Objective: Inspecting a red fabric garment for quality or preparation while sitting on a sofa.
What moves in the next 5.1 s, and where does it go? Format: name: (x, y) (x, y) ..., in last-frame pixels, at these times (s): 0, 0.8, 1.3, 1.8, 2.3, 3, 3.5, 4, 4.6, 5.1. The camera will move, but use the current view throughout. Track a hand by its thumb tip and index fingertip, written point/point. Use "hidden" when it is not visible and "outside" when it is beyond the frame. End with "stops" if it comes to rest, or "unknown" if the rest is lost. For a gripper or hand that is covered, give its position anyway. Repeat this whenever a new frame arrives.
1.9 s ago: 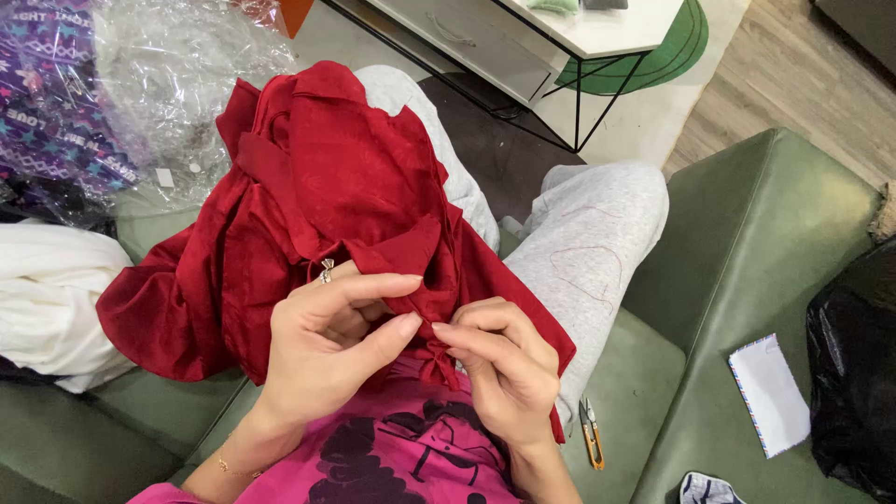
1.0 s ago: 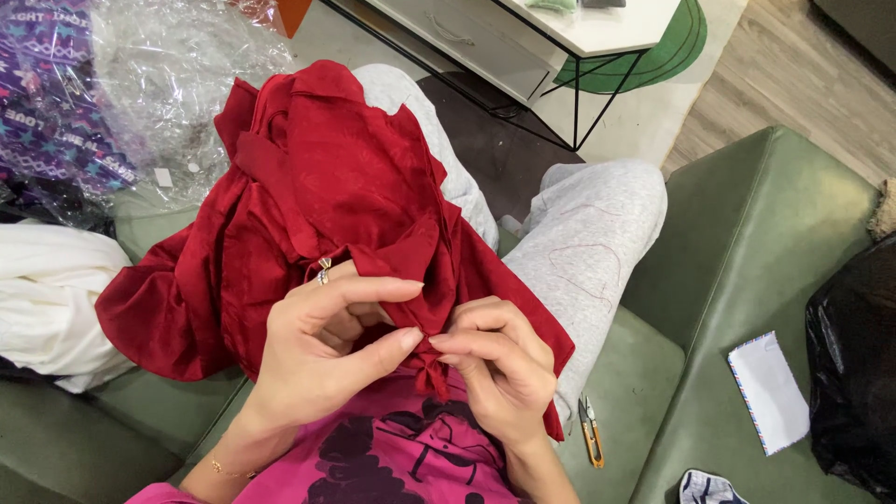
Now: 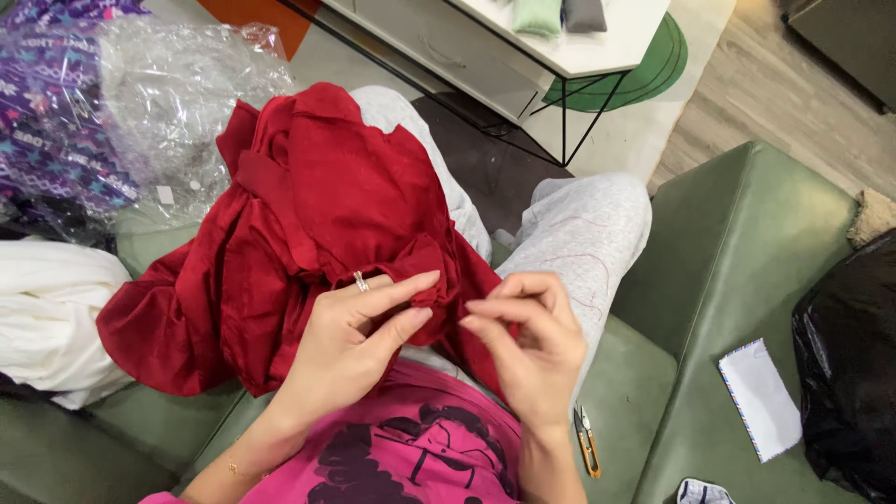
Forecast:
red fabric garment: (316, 244) (332, 272) (325, 275) (324, 277) (310, 272) (337, 255) (335, 248) (328, 247) (331, 246) (335, 244)
sewing needle with red thread: (465, 312) (562, 225) (695, 160) (742, 131) (750, 87) outside (569, 322) (512, 336) (479, 308) (476, 330)
left hand: (426, 313)/(438, 275) (449, 366)/(470, 285) (441, 394)/(474, 284) (440, 394)/(478, 285) (436, 291)/(393, 145) (466, 392)/(492, 238) (441, 271)/(372, 147) (448, 277)/(355, 167) (451, 278)/(355, 172) (461, 286)/(367, 174)
right hand: (464, 315)/(475, 305) (567, 231)/(569, 243) (675, 152)/(664, 158) (716, 104)/(714, 120) (736, 82)/(731, 91) outside (575, 333)/(572, 341) (513, 338)/(513, 338) (483, 321)/(488, 308) (479, 333)/(480, 328)

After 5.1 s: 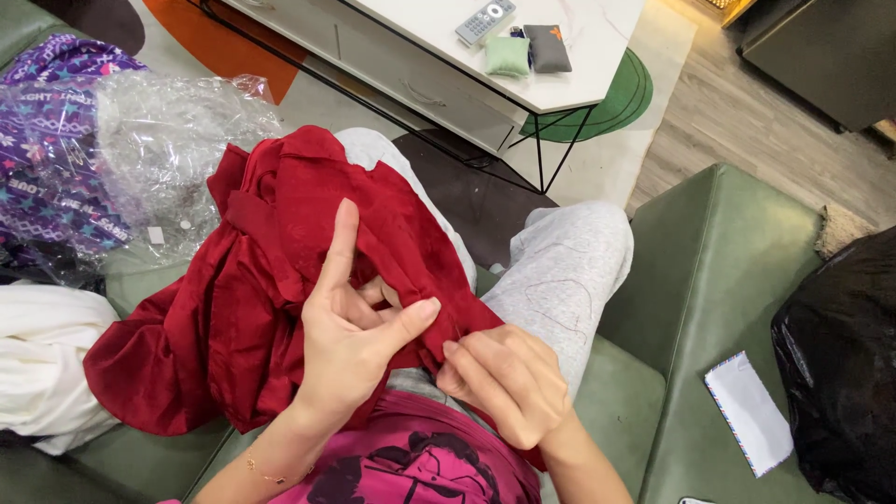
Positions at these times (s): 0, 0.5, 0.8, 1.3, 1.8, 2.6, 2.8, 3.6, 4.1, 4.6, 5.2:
red fabric garment: (311, 272) (309, 269) (308, 267) (311, 261) (316, 261) (319, 260) stops
sewing needle with red thread: (447, 347) (471, 361) (449, 345) (426, 340) (427, 347) (427, 357) (427, 359) (427, 352) (426, 355) (423, 355) (423, 363)
left hand: (432, 307)/(342, 207) (395, 280)/(364, 217) (405, 319)/(408, 303) (413, 347)/(418, 311) (418, 353)/(420, 314) (420, 364)/(419, 324) (418, 364)/(418, 328) (411, 345)/(411, 307) (416, 358)/(412, 312) (414, 361)/(410, 311) (417, 365)/(412, 321)
right hand: (449, 350)/(450, 345) (476, 366)/(475, 358) (460, 350)/(482, 353) (438, 358)/(439, 340) (438, 368)/(438, 349) (431, 374)/(434, 362) (429, 374)/(433, 364) (432, 371)/(438, 356) (439, 360)/(437, 358) (440, 364)/(432, 357) (438, 375)/(432, 367)

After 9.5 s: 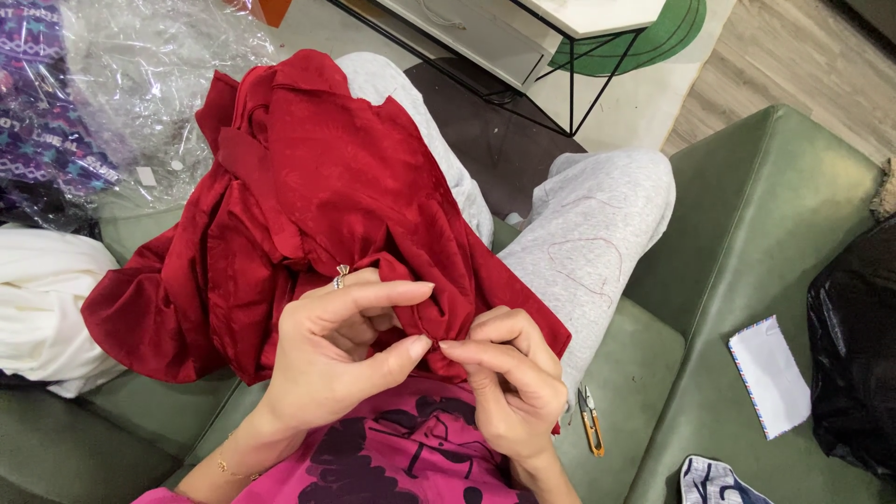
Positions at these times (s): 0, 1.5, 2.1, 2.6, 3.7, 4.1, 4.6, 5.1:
sewing needle with red thread: (435, 342) (459, 333) (517, 246) (712, 125) (490, 366) (507, 357) (488, 323) (453, 313)
left hand: (429, 341)/(426, 290) (453, 340)/(460, 296) (436, 303)/(437, 255) (444, 345)/(465, 343) (444, 291)/(474, 295) (402, 272)/(402, 287) (425, 280)/(438, 257) (441, 319)/(446, 279)
right hand: (460, 350)/(448, 344) (460, 326)/(471, 331) (521, 244)/(528, 253) (680, 121)/(674, 144) (487, 369)/(494, 373) (514, 363)/(512, 367) (502, 320)/(496, 325) (463, 331)/(462, 317)

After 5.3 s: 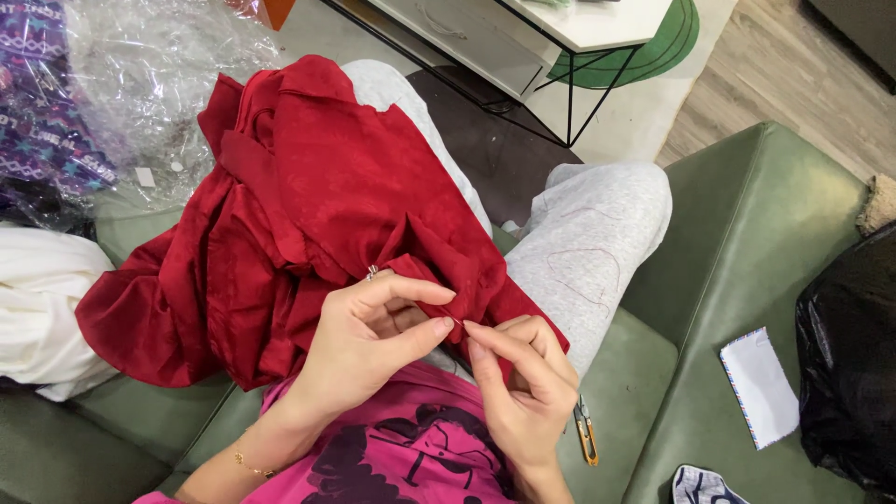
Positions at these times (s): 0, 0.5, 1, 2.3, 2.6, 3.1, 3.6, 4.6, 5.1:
sewing needle with red thread: (455, 319) (460, 324) (460, 333) (467, 352) (461, 345) (457, 344) (459, 350) (463, 363) (456, 347)
left hand: (447, 328)/(448, 297) (448, 327)/(452, 297) (449, 335)/(453, 301) (455, 357)/(454, 297) (446, 338)/(445, 299) (442, 332)/(436, 297) (448, 348)/(443, 306) (448, 363)/(450, 312) (441, 338)/(445, 309)
right hand: (473, 338)/(470, 325) (474, 341)/(471, 328) (476, 345)/(469, 335) (455, 364)/(477, 353) (465, 358)/(472, 350) (465, 356)/(468, 347) (464, 358)/(471, 353) (451, 371)/(474, 365) (454, 364)/(467, 351)

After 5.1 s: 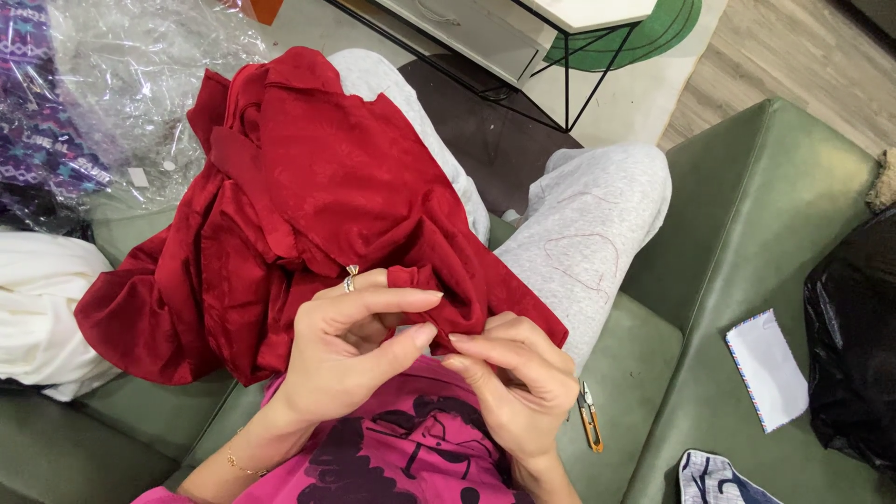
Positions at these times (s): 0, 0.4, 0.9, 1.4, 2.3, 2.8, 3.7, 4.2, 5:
red fabric garment: (312, 216) (310, 215) (311, 214) (312, 212) (314, 242) (311, 246) (309, 231) stops
sewing needle with red thread: (447, 337) (444, 340) (444, 346) (448, 355) (512, 306) (474, 239) (558, 222) (660, 200) (601, 198)
left hand: (431, 329)/(434, 299) (434, 336)/(434, 303) (437, 345)/(435, 305) (438, 358)/(445, 301) (466, 361)/(471, 285) (426, 283)/(441, 277) (451, 325)/(448, 328) (413, 279)/(448, 311) (440, 284)/(429, 296)
right hand: (445, 355)/(458, 341) (443, 359)/(455, 345) (433, 367)/(454, 350) (440, 362)/(457, 353) (554, 292)/(555, 298) (534, 283)/(531, 272) (574, 212)/(569, 232) (690, 166)/(680, 180) (618, 193)/(619, 204)

